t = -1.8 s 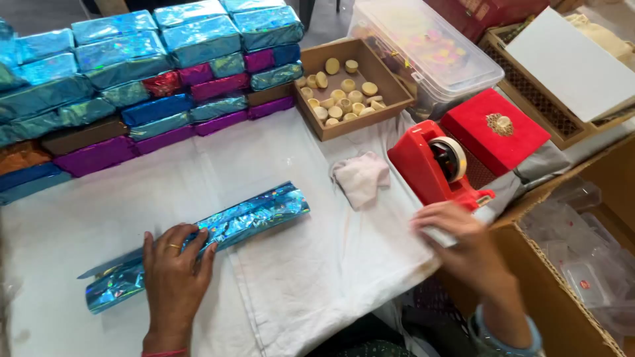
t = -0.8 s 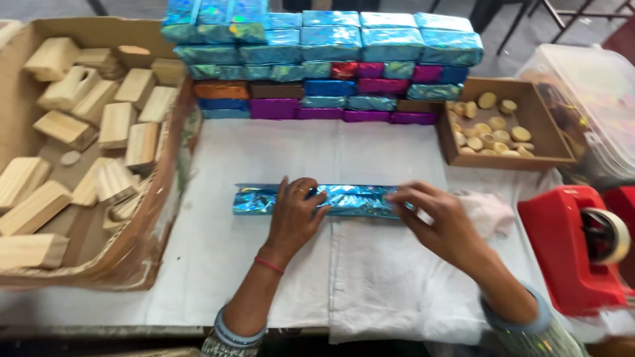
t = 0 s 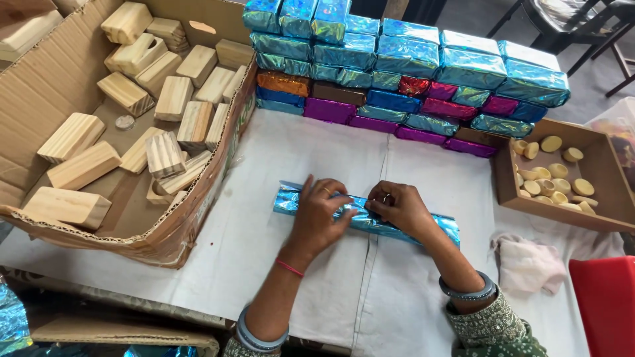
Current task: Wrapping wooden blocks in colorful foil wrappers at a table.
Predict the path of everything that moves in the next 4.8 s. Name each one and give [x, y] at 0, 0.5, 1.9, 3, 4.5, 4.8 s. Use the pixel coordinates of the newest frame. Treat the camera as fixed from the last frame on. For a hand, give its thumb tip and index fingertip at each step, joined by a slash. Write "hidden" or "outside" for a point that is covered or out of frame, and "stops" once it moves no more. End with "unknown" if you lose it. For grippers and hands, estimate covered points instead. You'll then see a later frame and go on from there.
left hand: [355, 215]/[353, 207] [335, 215]/[330, 187] [335, 217]/[336, 207] [325, 207]/[320, 203] [286, 195]/[272, 203] [277, 200]/[274, 202]
right hand: [368, 205]/[371, 202] [369, 211]/[346, 195] [345, 218]/[349, 203] stops

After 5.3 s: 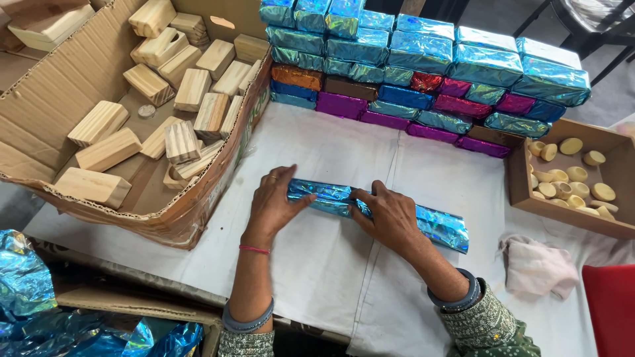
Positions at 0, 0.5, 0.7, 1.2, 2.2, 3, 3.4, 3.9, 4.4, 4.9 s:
blue holographic foil sheet: [375, 211] [375, 212] [375, 212] [374, 211] [375, 212] [373, 211] [372, 211] [386, 212] [403, 220] [421, 226]
left hand: [318, 204]/[296, 169] [307, 199]/[295, 184] [304, 195]/[292, 171] [292, 171]/[289, 168] [307, 182]/[306, 184] [312, 206]/[297, 192] [310, 207]/[298, 194] [317, 182]/[317, 182] [345, 178]/[353, 176] [385, 192]/[407, 178]
right hand: [351, 208]/[355, 197] [352, 207]/[354, 197] [351, 208]/[355, 196] [351, 208]/[354, 197] [351, 208]/[354, 197] [351, 207]/[354, 198] [351, 207]/[353, 198] [351, 209]/[354, 198] [351, 213]/[371, 178] [379, 202]/[377, 193]

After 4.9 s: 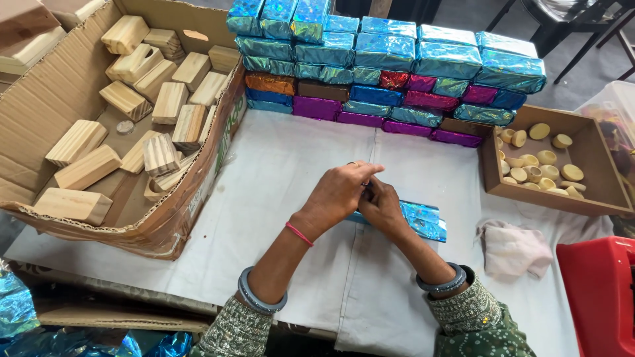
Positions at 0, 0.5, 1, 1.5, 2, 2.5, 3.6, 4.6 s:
blue holographic foil sheet: [399, 215] [398, 212] [390, 209] [389, 209] stops
left hand: [361, 186]/[380, 170] [363, 190]/[375, 151] [366, 224]/[340, 168] [367, 221]/[347, 173] [365, 222]/[348, 182] [364, 222]/[348, 184] [360, 203]/[347, 182] [349, 205]/[359, 187]
right hand: [359, 196]/[357, 188] [358, 196]/[353, 186] [363, 196]/[358, 190] [360, 187]/[363, 182] [373, 196]/[372, 182] [372, 187]/[372, 171] [378, 204]/[384, 199] [381, 203]/[382, 191]

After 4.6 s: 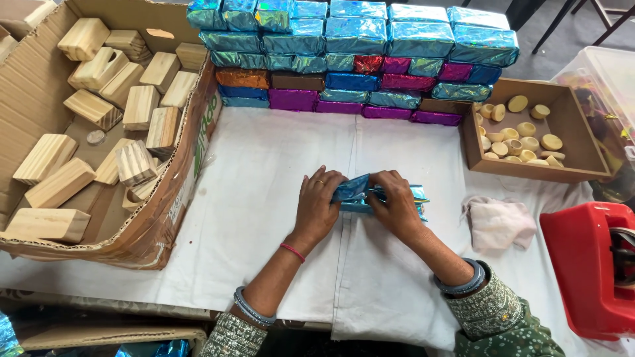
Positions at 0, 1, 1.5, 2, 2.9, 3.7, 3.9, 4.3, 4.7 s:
blue holographic foil sheet: [375, 196] [374, 201] [373, 200] [372, 200] [367, 199] [384, 202] [377, 200] [327, 189] [334, 187]
left hand: [338, 199]/[346, 181] [360, 212]/[350, 185] [354, 198]/[350, 183] [360, 208]/[356, 178] [347, 205]/[343, 180] [352, 207]/[356, 185] [349, 198]/[352, 187] [221, 170]/[242, 157] [343, 204]/[331, 172]
right hand: [370, 194]/[370, 182] [375, 193]/[363, 190] [367, 201]/[363, 192] [377, 201]/[368, 199] [366, 199]/[364, 191] [393, 191]/[385, 168] [385, 189]/[380, 169] [371, 200]/[376, 178] [370, 237]/[368, 220]

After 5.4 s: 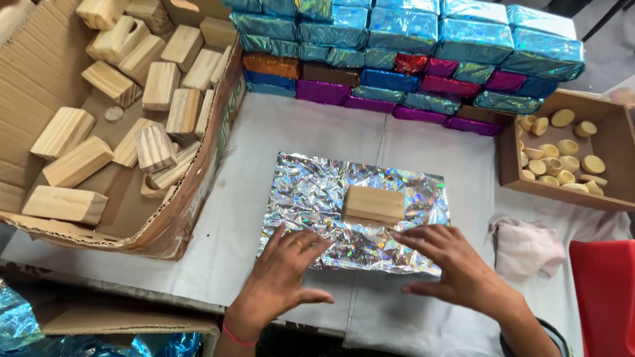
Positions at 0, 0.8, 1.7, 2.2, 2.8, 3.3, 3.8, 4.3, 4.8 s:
blue holographic foil sheet: [354, 214] [363, 217] [366, 218] [364, 211] [363, 195] [360, 191] [353, 193] [361, 189] [363, 191]
left hand: [331, 293]/[326, 241] [285, 237]/[279, 215] [320, 277]/[322, 255] [320, 245]/[320, 241] [307, 198]/[305, 192] [297, 183]/[300, 179] [280, 168]/[270, 155] [376, 186]/[376, 169] [371, 184]/[362, 186]
right hand: [403, 284]/[397, 238] [454, 257]/[462, 237] [403, 276]/[401, 267] [413, 267]/[412, 256] [426, 204]/[423, 210] [427, 191]/[425, 195] [419, 194]/[416, 192] [425, 192]/[422, 192] [427, 194]/[426, 198]

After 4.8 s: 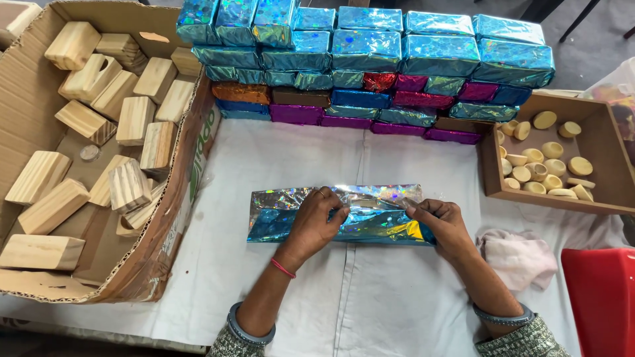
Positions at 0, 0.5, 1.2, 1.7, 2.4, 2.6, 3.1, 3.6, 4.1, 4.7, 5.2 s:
left hand: [349, 210]/[341, 212] [348, 206]/[341, 204] [278, 208]/[270, 213] [369, 244]/[361, 205] [367, 250]/[354, 205] [365, 250]/[353, 204] [315, 223]/[302, 203] [355, 240]/[349, 211] [353, 244]/[350, 212] [359, 240]/[349, 213] [349, 231]/[348, 213]
right hand: [411, 213]/[411, 216] [366, 218]/[365, 201] [366, 211]/[370, 208] [369, 211]/[371, 209] [388, 246]/[398, 203] [369, 235]/[371, 201] [363, 233]/[358, 210] [368, 232]/[362, 212] [369, 188]/[363, 176] [367, 198]/[370, 193] [371, 207]/[362, 201]

